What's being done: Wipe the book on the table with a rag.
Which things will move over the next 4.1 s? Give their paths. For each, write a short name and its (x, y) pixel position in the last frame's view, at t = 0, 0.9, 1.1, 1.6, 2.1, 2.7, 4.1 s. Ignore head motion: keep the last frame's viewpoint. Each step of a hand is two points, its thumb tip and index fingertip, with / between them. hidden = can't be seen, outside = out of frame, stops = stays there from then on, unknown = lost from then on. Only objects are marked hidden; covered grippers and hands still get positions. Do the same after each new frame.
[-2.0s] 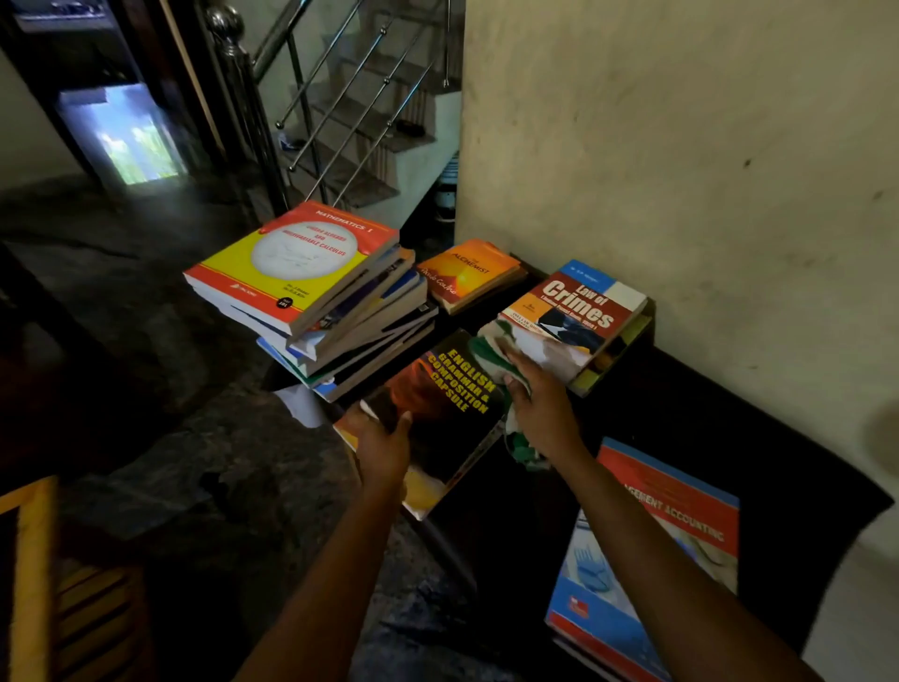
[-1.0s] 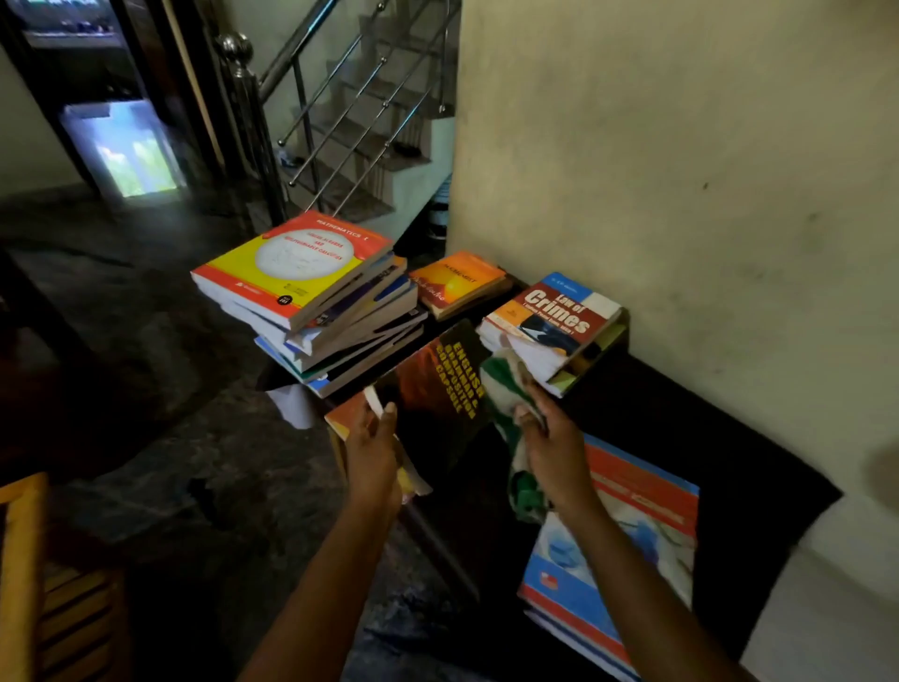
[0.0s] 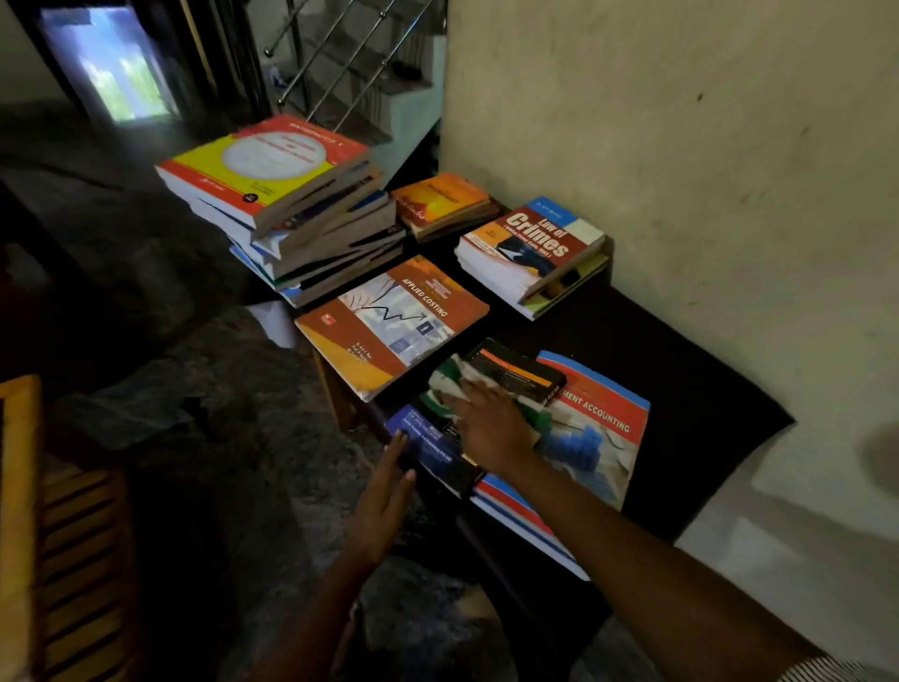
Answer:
green and white rag: (457, 384) (613, 412) (629, 390) (613, 393) (506, 358) (405, 265) (473, 262)
black English Grammar book: (475, 415) (509, 383) (509, 388) (543, 438) (560, 436) stops
orange Applied Costing book: (393, 322) (393, 322) (393, 322) (393, 322) (393, 322) (366, 334) (388, 258)
left hand: (419, 462)/(406, 430) (463, 389)/(458, 371) (452, 381)/(459, 366) (490, 444)/(503, 442) (343, 363)/(347, 375) (311, 361)/(324, 359) (366, 279)/(383, 252)
right hand: (459, 424)/(437, 397) (629, 441)/(618, 402) (651, 419)/(638, 379) (635, 426)/(619, 386) (523, 381)/(508, 353) (408, 278)/(408, 259) (469, 278)/(481, 250)

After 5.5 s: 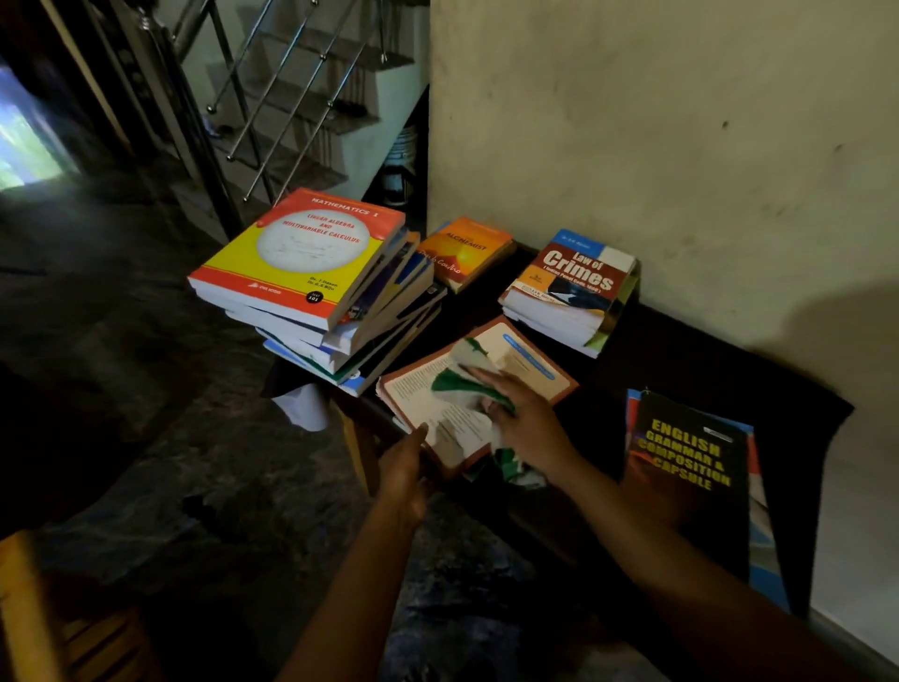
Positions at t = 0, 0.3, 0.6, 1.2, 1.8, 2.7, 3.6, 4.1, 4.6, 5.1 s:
green and white rag: (471, 382) (590, 353) (812, 351) (814, 423) (522, 349) (415, 414) (508, 335) (431, 374) (517, 378) (710, 336)
orange Applied Costing book: (475, 394) (512, 362) (664, 348) (700, 474) stops
green Family Law II book: (537, 399) (537, 399) (537, 399) (537, 399) (524, 399) (466, 384) (462, 385) (470, 381) (458, 383) (617, 355)
left hand: (428, 424)/(430, 428) (490, 379)/(487, 365) (635, 379)/(647, 340) (694, 545)/(715, 517) (455, 422)/(440, 453) (381, 422)/(417, 417) (418, 418)/(410, 383) (378, 395)/(406, 391) (448, 416)/(441, 417) (572, 367)/(580, 344)
right hand: (486, 402)/(469, 366) (615, 368)/(608, 327) (815, 375)/(819, 328) (822, 448)/(812, 408) (534, 356)/(518, 329) (448, 434)/(426, 404) (520, 340)/(514, 313) (436, 416)/(420, 397) (534, 401)/(525, 367) (735, 367)/(730, 324)

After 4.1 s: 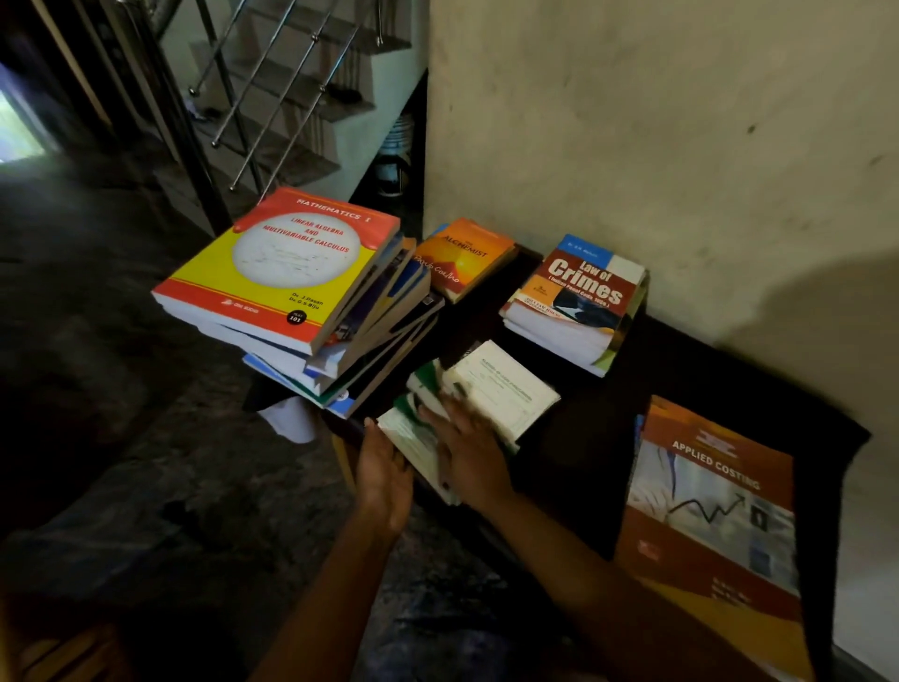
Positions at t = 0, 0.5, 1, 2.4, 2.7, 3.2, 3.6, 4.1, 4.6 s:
green and white rag: (427, 398) (522, 409) (743, 376) (508, 339) (467, 359) (435, 393) (575, 316) (498, 326) (415, 400)
green Family Law II book: (471, 415) (457, 408) (614, 391) (745, 494) stops
maroon paperback book: (509, 472) (509, 472) (509, 472) (453, 425) (447, 430) (450, 416) (495, 321) (461, 399) (473, 394)
left hand: (369, 421)/(399, 414) (444, 447)/(437, 446) (588, 409)/(597, 383) (404, 462)/(401, 462) (393, 475)/(405, 462) (386, 445)/(401, 439) (452, 360)/(481, 334) (410, 412)/(396, 402) (385, 417)/(399, 414)
right hand: (431, 446)/(415, 421) (541, 436)/(531, 397) (771, 412)/(766, 364) (522, 355)/(509, 324) (464, 388)/(461, 364) (460, 411)/(449, 370) (587, 338)/(584, 302) (512, 343)/(502, 317) (421, 441)/(408, 427)

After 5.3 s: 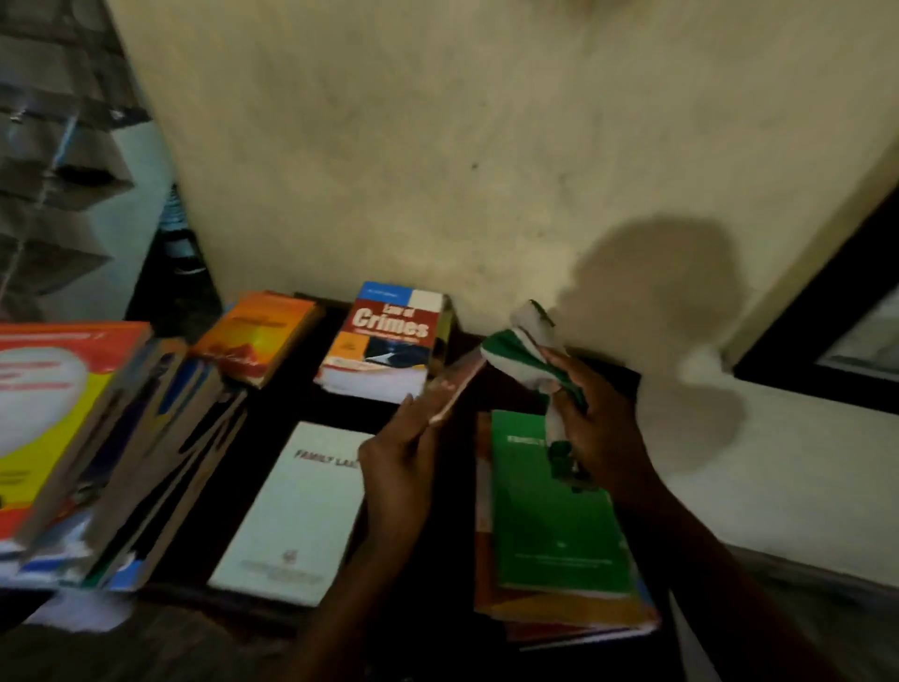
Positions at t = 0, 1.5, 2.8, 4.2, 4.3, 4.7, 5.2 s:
green and white rag: (531, 359) (287, 466) (328, 383) (362, 467) (371, 466) (462, 429) (601, 402)
maroon paperback book: (457, 387) (533, 468) stops
white Family Law I book: (298, 513) (309, 516) (262, 499) (274, 507) (275, 507) (336, 519) (528, 469)
left hand: (434, 410)/(439, 386) (229, 561)/(232, 565) (280, 556)/(296, 515) (310, 572)/(289, 515) (307, 566)/(297, 502) (300, 537)/(278, 496) (497, 481)/(502, 480)
right hand: (552, 384)/(537, 345) (310, 526)/(292, 502) (353, 407)/(339, 375) (396, 482)/(366, 455) (408, 482)/(378, 454) (502, 445)/(469, 417) (633, 427)/(606, 390)

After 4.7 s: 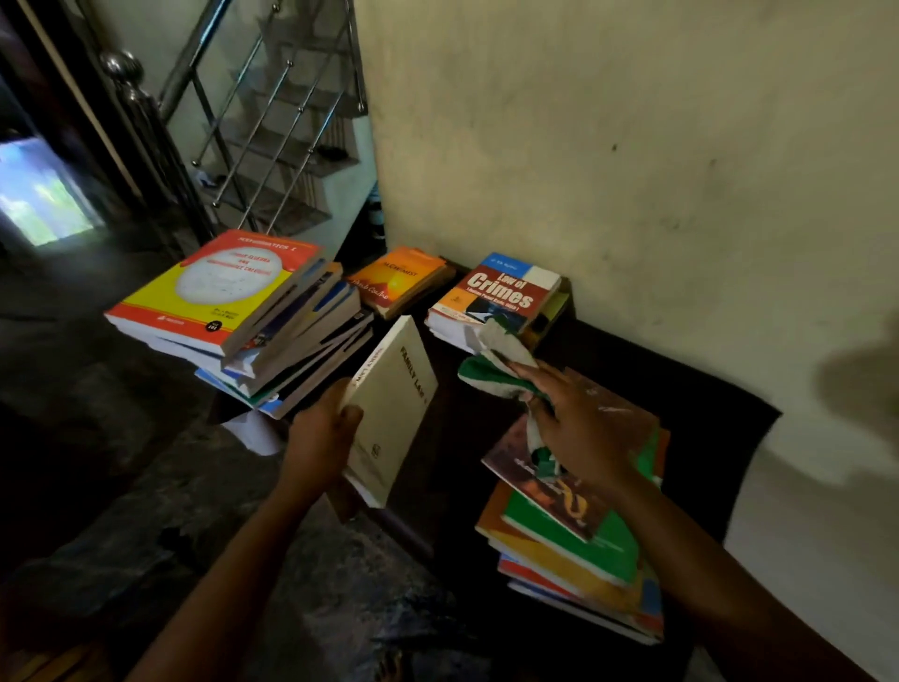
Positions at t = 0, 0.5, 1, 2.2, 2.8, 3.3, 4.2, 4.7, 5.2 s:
green and white rag: (501, 370) (645, 383) (648, 410) (523, 299) (494, 255) (458, 324) (579, 204) (507, 241) (463, 276)
white Family Law I book: (389, 408) (551, 430) (551, 448) (634, 497) stops
Law of Crimes book: (499, 297) (499, 297) (499, 297) (491, 302) (491, 310) (493, 300) (495, 231) (484, 309) (488, 319)
left hand: (356, 401)/(353, 371) (524, 428)/(532, 431) (577, 441)/(544, 427) (469, 312)/(441, 330) (468, 333)/(440, 331) (424, 313)/(446, 318) (481, 228)/(481, 209) (461, 313)/(457, 293) (423, 306)/(435, 316)
right hand: (534, 395)/(510, 361) (676, 419)/(655, 373) (676, 443)/(654, 401) (540, 313)/(528, 291) (500, 272)/(492, 253) (476, 328)/(460, 320) (580, 225)/(580, 201) (520, 254)/(511, 234) (467, 297)/(458, 281)

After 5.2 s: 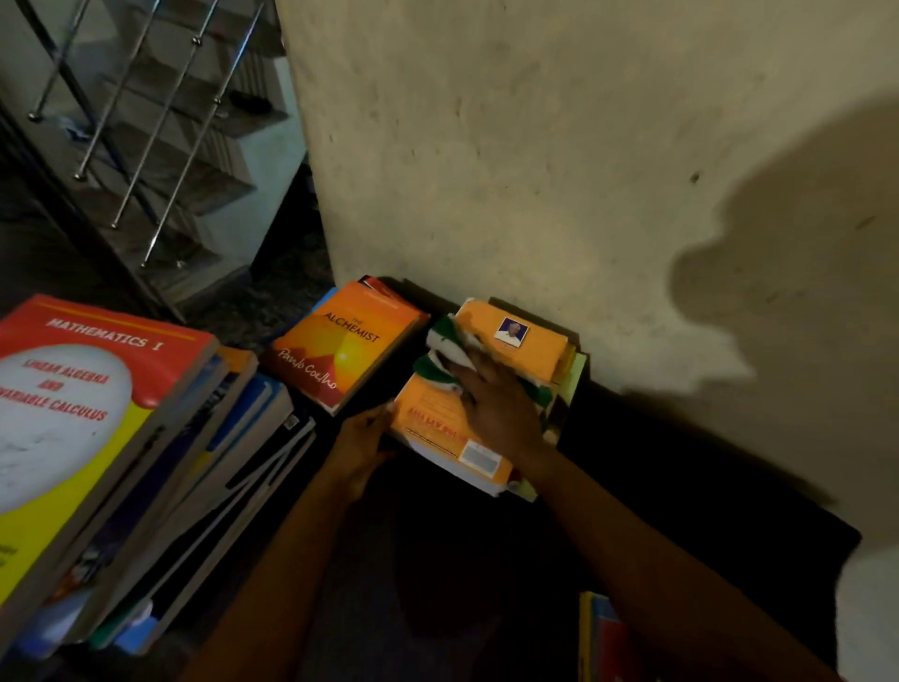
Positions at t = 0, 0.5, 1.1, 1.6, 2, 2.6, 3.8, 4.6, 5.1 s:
green and white rag: (452, 354) (501, 414) (519, 425) (461, 515) (457, 562) (549, 381) (534, 379) (552, 335) (427, 384)
Law of Crimes book: (480, 391) (490, 385) (417, 431) (367, 531) (366, 563) (399, 587) stops
yellow and maroon business textbook: (525, 441) (525, 441) (525, 441) (525, 441) (525, 441) (493, 401) (513, 388) (478, 412) (481, 402)
left hand: (394, 404)/(412, 414) (420, 387)/(422, 401) (371, 466)/(358, 447) outside/(324, 656) outside (436, 416)/(406, 410) (435, 381)/(431, 370) (398, 406)/(386, 401) (383, 411)/(386, 411)
right hand: (460, 389)/(445, 360) (519, 443)/(502, 406) (542, 462)/(527, 411) (493, 553)/(470, 501) (487, 575)/(468, 527) (563, 402)/(554, 373) (558, 406)/(548, 369) (560, 354)/(556, 321) (435, 425)/(423, 398)

